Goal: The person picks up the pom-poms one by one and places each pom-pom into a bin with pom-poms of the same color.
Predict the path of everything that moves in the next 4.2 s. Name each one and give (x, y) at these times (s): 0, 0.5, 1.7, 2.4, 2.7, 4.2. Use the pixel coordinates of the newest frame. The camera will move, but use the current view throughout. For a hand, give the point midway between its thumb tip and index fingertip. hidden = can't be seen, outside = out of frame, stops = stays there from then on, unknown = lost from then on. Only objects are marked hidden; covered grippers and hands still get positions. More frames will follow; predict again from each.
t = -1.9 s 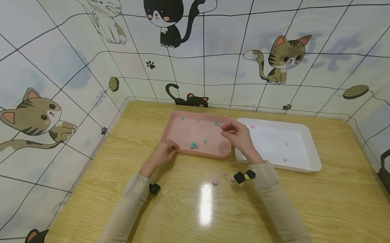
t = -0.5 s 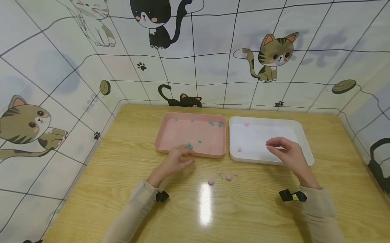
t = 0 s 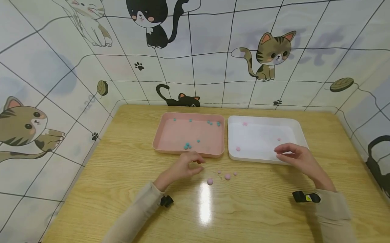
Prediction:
large pink pom-pom: (210, 182) (210, 182) (211, 180) (228, 162) (240, 152) (267, 129)
left hand: (206, 167) (214, 176) (217, 181) (233, 164) (245, 153) (271, 128)
right hand: (279, 154) (282, 161) stops

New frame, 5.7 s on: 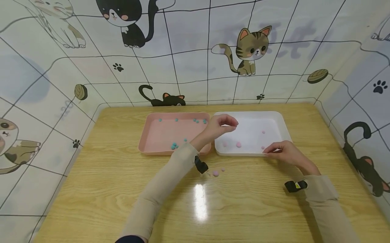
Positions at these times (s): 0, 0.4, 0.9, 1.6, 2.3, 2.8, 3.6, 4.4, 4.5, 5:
small pink pom-pom: (207, 170) (207, 170) (207, 170) (208, 170) (208, 170) (209, 170) (214, 167) (223, 149) (225, 146) (235, 135)
left hand: (239, 126) (229, 137) (219, 154) (217, 167) (213, 171) (212, 171) (218, 169) (228, 148) (229, 146) (240, 134)

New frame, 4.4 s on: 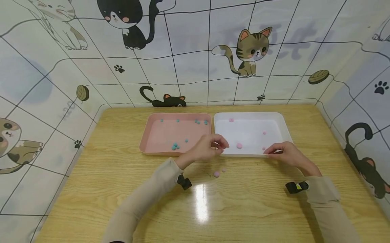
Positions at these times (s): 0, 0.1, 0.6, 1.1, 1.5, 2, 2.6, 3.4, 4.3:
small pink pom-pom: (223, 150) (225, 147) (235, 136) (246, 127) (249, 122) hidden hidden hidden hidden
left hand: (228, 149) (229, 147) (240, 135) (249, 125) (253, 120) (251, 119) (246, 123) (234, 144) (227, 169)

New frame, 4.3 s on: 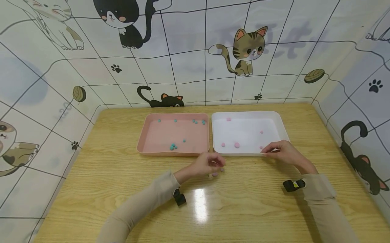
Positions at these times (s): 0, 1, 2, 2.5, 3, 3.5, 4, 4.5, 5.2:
large pink pom-pom: (215, 174) (215, 173) (222, 163) (225, 153) (233, 139) (238, 126) (245, 114) hidden hidden
left hand: (225, 168) (221, 173) (227, 163) (232, 152) (238, 138) (245, 125) (250, 116) (248, 113) (241, 117)

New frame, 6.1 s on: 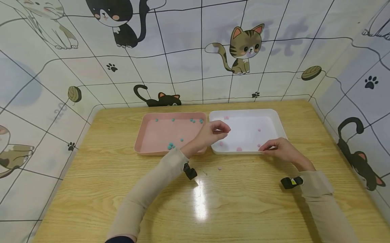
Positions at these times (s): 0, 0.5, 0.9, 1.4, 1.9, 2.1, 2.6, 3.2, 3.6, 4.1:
small pink pom-pom: (220, 169) (220, 169) (220, 169) (220, 169) (221, 168) (221, 168) (220, 168) (223, 167) (226, 156) (233, 142)
left hand: (231, 133) (228, 142) (227, 153) (228, 166) (226, 169) (226, 169) (225, 169) (229, 166) (232, 155) (238, 141)

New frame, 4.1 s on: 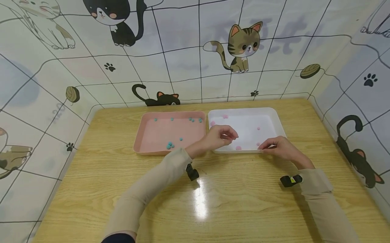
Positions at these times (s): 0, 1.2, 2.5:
small pink pom-pom: (232, 141) (243, 115) (238, 145)
left hand: (237, 140) (248, 113) (242, 111)

